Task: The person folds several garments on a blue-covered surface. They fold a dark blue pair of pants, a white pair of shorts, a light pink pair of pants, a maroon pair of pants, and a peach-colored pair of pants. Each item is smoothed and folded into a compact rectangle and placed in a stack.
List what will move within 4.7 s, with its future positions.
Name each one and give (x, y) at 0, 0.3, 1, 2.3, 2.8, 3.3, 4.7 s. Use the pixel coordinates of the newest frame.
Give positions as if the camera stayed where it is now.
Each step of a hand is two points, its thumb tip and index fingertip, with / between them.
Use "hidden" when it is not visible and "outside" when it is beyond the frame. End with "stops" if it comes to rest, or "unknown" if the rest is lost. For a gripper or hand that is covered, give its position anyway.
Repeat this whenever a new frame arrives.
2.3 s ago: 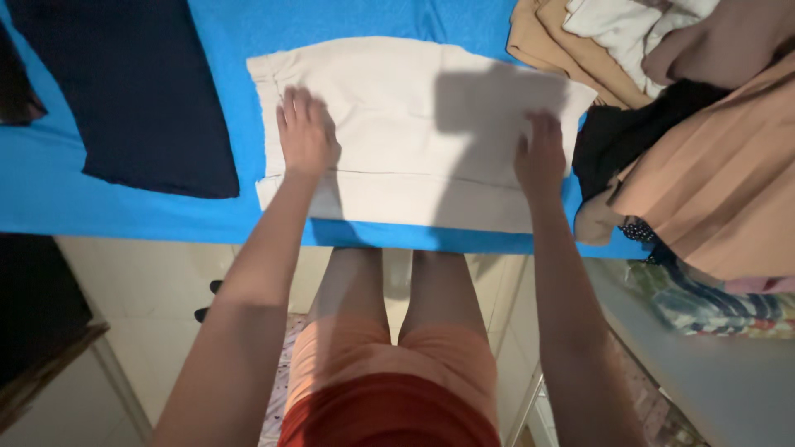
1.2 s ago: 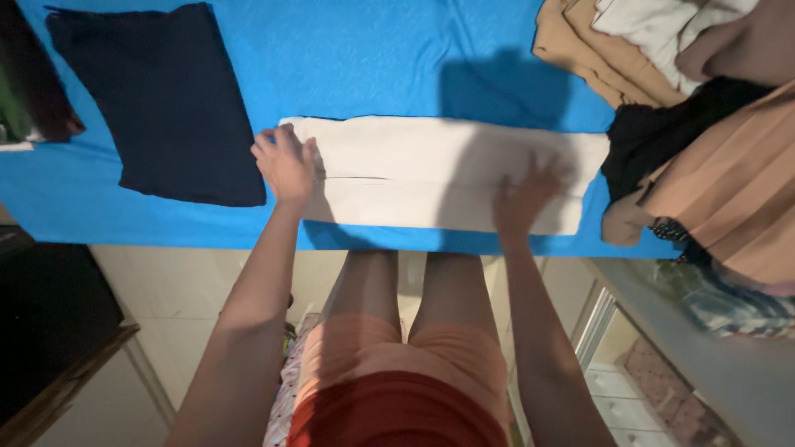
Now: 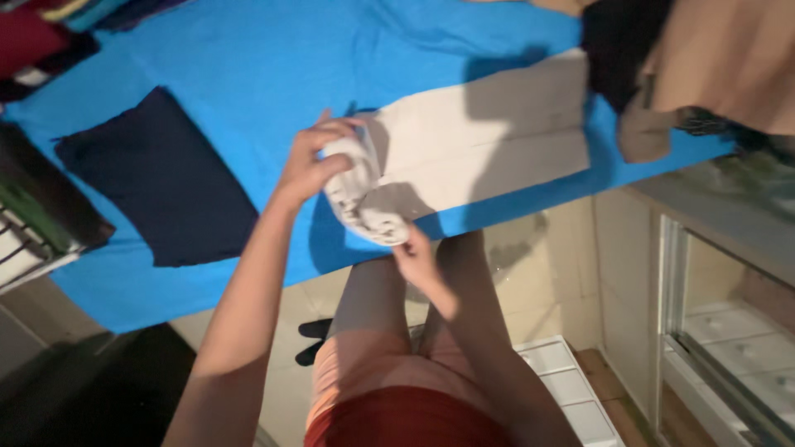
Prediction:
cream pants: (447, 151) (489, 157) (482, 146) outside outside stops
white shorts: outside outside outside outside outside outside (465, 158)
left hand: (346, 165)/(356, 152) (524, 109)/(495, 110) (547, 72)/(527, 42) outside (331, 38)/(329, 46) (488, 56)/(488, 64) outside/(412, 341)
right hand: (390, 239)/(390, 225) (501, 215)/(502, 198) (543, 169)/(539, 174) outside outside outside (526, 318)/(561, 279)

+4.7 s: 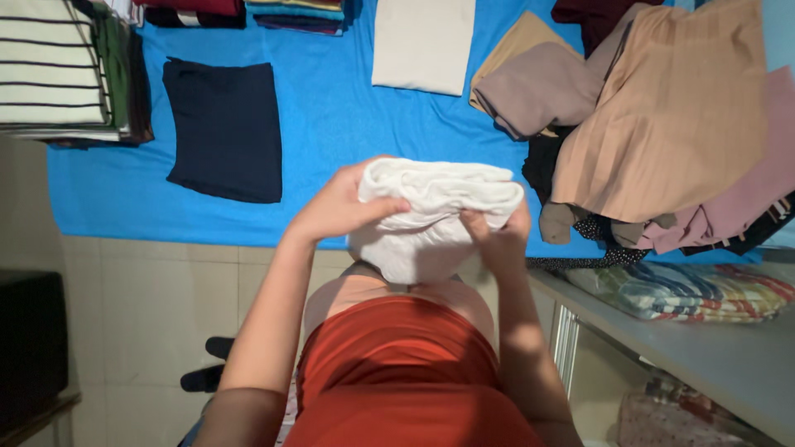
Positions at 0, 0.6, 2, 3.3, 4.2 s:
white shorts: (432, 209) (475, 208) (408, 196) (400, 171) (435, 45)
left hand: (411, 207)/(417, 167) (419, 248)/(438, 217) (393, 279)/(394, 265) (384, 157)/(354, 147) outside
right hand: (464, 210)/(485, 191) (498, 224)/(498, 202) (448, 280)/(440, 268) (420, 152)/(450, 142) (477, 7)/(489, 3)

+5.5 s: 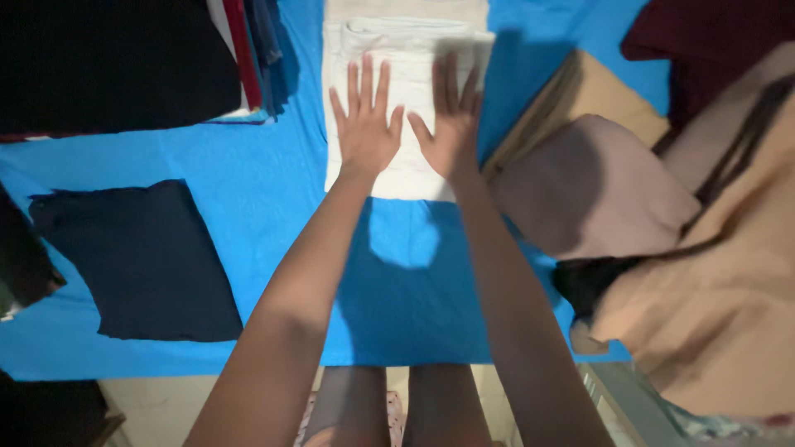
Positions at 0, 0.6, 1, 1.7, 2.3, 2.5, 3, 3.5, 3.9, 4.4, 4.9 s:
white shorts: (405, 112) (338, 290) stops
light pink pants: (596, 189) (563, 206) (479, 320) (430, 366) (403, 323) (404, 308) (405, 303) (367, 322) (379, 317) (373, 322) (371, 308)
left hand: (400, 110)/(383, 66) (421, 288)/(408, 261) (415, 312)/(453, 319) (350, 441)/(359, 408) (307, 388)/(265, 348) (342, 396)/(305, 356) (346, 353)/(339, 330) (196, 399)/(157, 412) (266, 363)/(257, 347) (345, 344)/(338, 329) (367, 321)/(348, 287)
right hand: (411, 115)/(437, 67) (572, 209)/(598, 176) (500, 401)/(525, 369) outside (420, 376)/(435, 360) (441, 323)/(473, 321) (465, 295)/(475, 295) (480, 338)/(482, 340) (474, 308)/(470, 314) (512, 299)/(495, 283) (514, 330)/(520, 315)

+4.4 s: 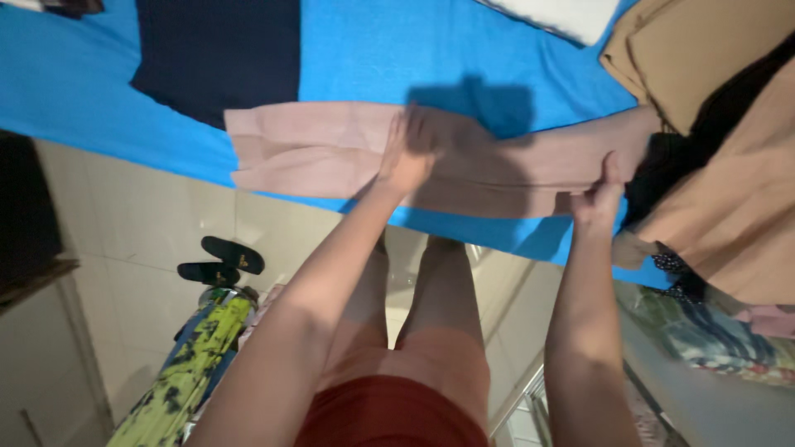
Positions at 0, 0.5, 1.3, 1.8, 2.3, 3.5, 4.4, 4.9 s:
light pink pants: (447, 161) (452, 150) (449, 136) (464, 145) (451, 145) (457, 147) (501, 148) (502, 152)
left hand: (436, 156)/(437, 136) (461, 143)/(456, 98) (383, 129)/(355, 92) (281, 160)/(250, 159) (245, 147)/(221, 141) (296, 159)/(285, 132) (345, 137)/(362, 111) (348, 127)/(363, 119)
right hand: (615, 154)/(596, 141) (589, 198)/(595, 190) (539, 197)/(550, 201) (433, 189)/(436, 186) (401, 193)/(404, 191) (291, 213)/(320, 176) (382, 202)/(425, 174) (364, 214)/(384, 174)

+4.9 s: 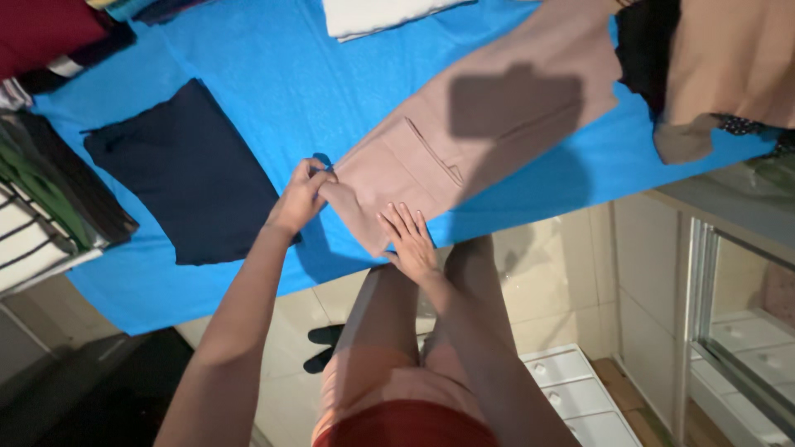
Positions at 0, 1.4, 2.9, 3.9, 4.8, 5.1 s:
light pink pants: (472, 130) (506, 154) outside outside outside outside
left hand: (325, 195)/(332, 182) (464, 134)/(445, 136) outside outside outside outside
right hand: (385, 254)/(379, 213) (547, 138)/(544, 142) outside outside outside outside

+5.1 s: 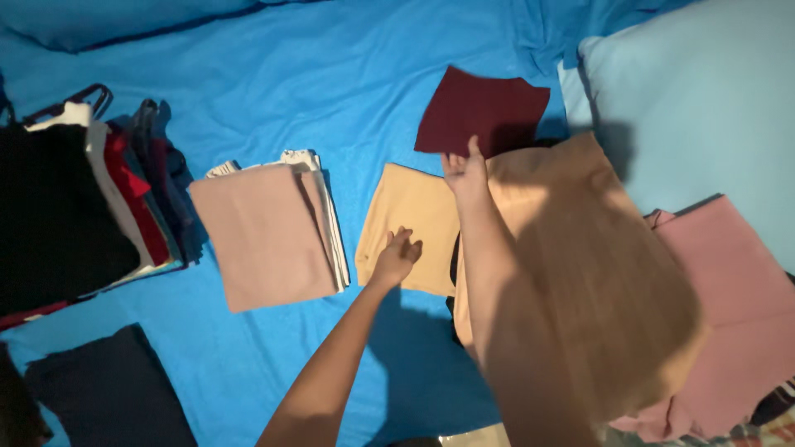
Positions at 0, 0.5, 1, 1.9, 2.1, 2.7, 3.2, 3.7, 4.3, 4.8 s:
maroon pants: (479, 114) (367, 359) outside outside hidden hidden hidden hidden hidden hidden
left hand: (420, 243)/(410, 230) (313, 263)/(352, 248) outside/(244, 416) outside outside outside unknown
right hand: (474, 130)/(458, 130) (401, 410)/(411, 352) outside outside outside unknown

